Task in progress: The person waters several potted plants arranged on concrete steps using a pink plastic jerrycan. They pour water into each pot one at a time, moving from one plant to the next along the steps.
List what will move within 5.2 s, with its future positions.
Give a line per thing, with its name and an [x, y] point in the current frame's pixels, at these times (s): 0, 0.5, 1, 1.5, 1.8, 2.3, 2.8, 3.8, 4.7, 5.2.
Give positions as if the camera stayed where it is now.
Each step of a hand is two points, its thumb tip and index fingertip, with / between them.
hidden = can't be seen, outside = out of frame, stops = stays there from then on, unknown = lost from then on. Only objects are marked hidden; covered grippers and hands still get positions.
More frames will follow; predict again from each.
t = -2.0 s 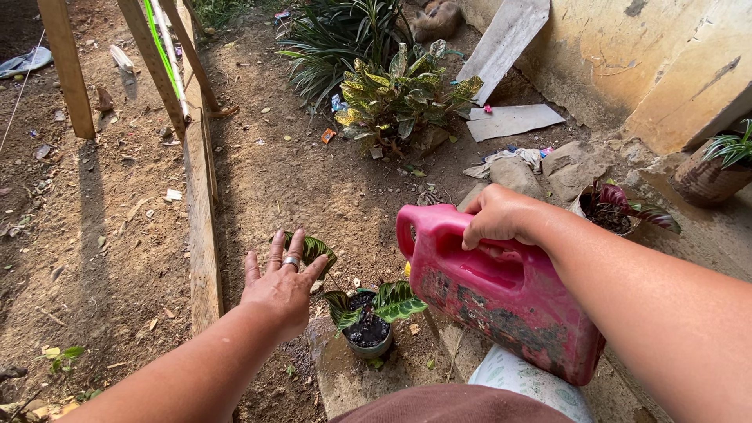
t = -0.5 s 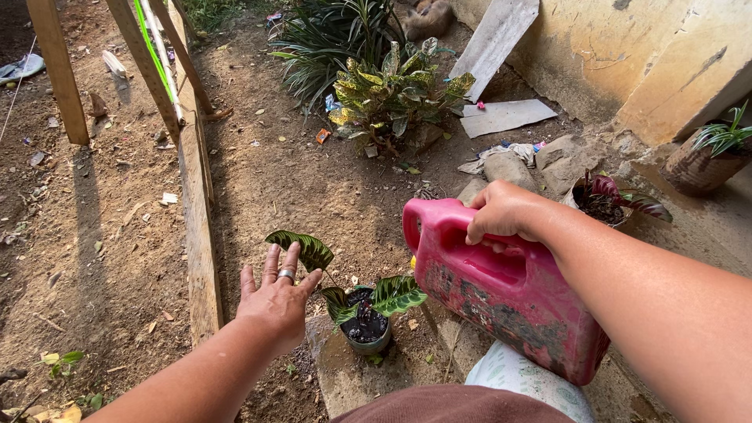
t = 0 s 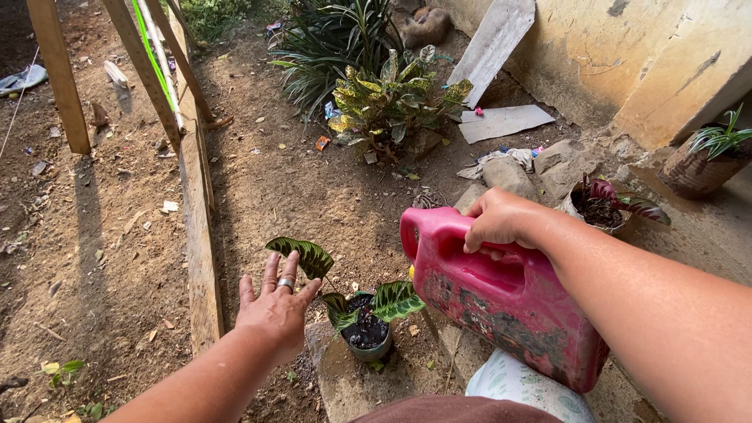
pink plastic jerrycan: [504, 294] [504, 294] [503, 293] [502, 294] [503, 294] [502, 294] [498, 295] [495, 296] [536, 237] [564, 246]
left hand: [267, 321]/[319, 276] [265, 326]/[317, 279] [261, 324]/[318, 272] [264, 325]/[318, 277] [261, 324]/[317, 277] [267, 324]/[321, 277] [265, 328]/[317, 284] [270, 332]/[317, 289] [251, 291]/[296, 240] [263, 287]/[307, 244]
right hand: [471, 249]/[461, 230] [471, 250]/[461, 231] [471, 249]/[461, 231] [471, 249]/[461, 232] [473, 249]/[461, 231] [472, 250]/[461, 233] [469, 252]/[457, 234] [469, 252]/[454, 234] [569, 220]/[570, 214] [558, 202]/[549, 198]

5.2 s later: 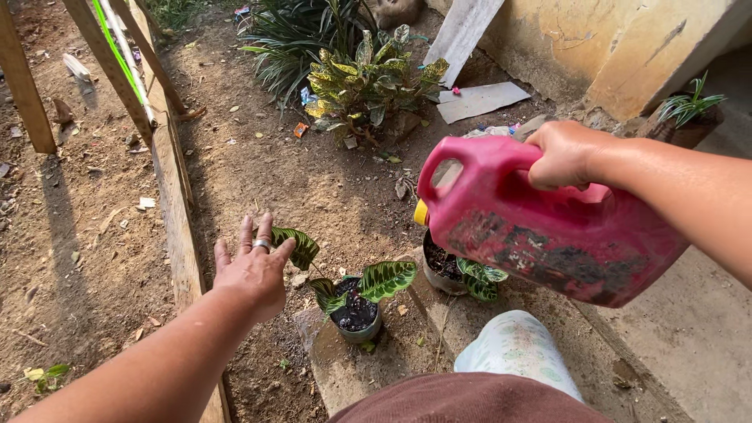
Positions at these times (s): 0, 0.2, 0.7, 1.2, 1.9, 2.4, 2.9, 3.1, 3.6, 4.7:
pink plastic jerrycan: [546, 221] [536, 235] [533, 269] [528, 272] [528, 275] [524, 272] [518, 273] [515, 274] stops
left hand: [250, 283]/[293, 236] [251, 285]/[292, 238] [243, 291]/[288, 241] [248, 290]/[296, 241] [243, 294]/[290, 245] [245, 298]/[294, 251] [242, 302]/[291, 252] [242, 303]/[292, 254] [242, 308]/[292, 257] [241, 310]/[287, 259]
right hand: [539, 179]/[530, 176] [519, 192]/[506, 188] [523, 220]/[523, 225] [519, 223]/[523, 228] [522, 230]/[518, 228] [520, 227]/[513, 227] [512, 225]/[507, 228] [506, 227]/[502, 228] [511, 224]/[504, 225] [496, 226]/[492, 224]

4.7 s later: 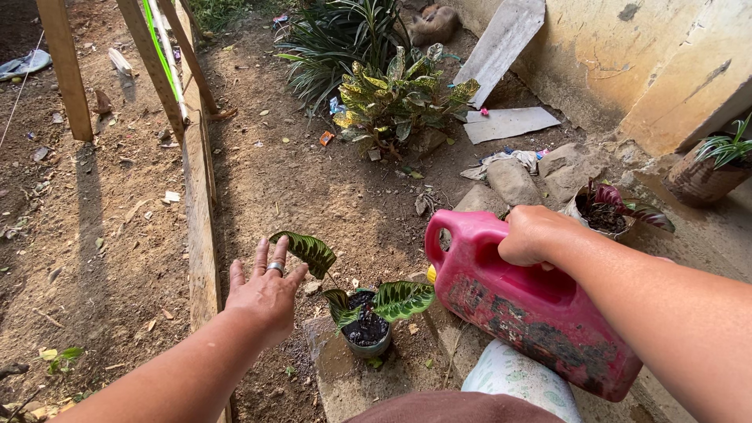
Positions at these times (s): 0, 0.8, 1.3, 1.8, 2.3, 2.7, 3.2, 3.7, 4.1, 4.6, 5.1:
pink plastic jerrycan: [533, 300] [529, 298] [525, 294] [532, 273] [555, 254] [563, 288] [548, 288] [546, 292] [537, 268] [612, 268] [659, 282]
left hand: [259, 307]/[307, 261] [251, 311]/[302, 263] [251, 310]/[300, 264] [254, 285]/[303, 245] [261, 279]/[311, 237] [249, 291]/[302, 247] [250, 298]/[300, 255] [266, 281]/[315, 246] [292, 267]/[337, 235] [367, 248]/[399, 225] [398, 227]/[433, 205]
right hand: [520, 249]/[516, 246] [516, 248]/[512, 247] [510, 244]/[508, 244] [543, 250]/[521, 227] [562, 228]/[551, 218] [570, 246]/[552, 241] [543, 243]/[537, 237] [551, 249]/[529, 239] [565, 257]/[544, 240] [647, 263]/[631, 244] [677, 266]/[675, 239]

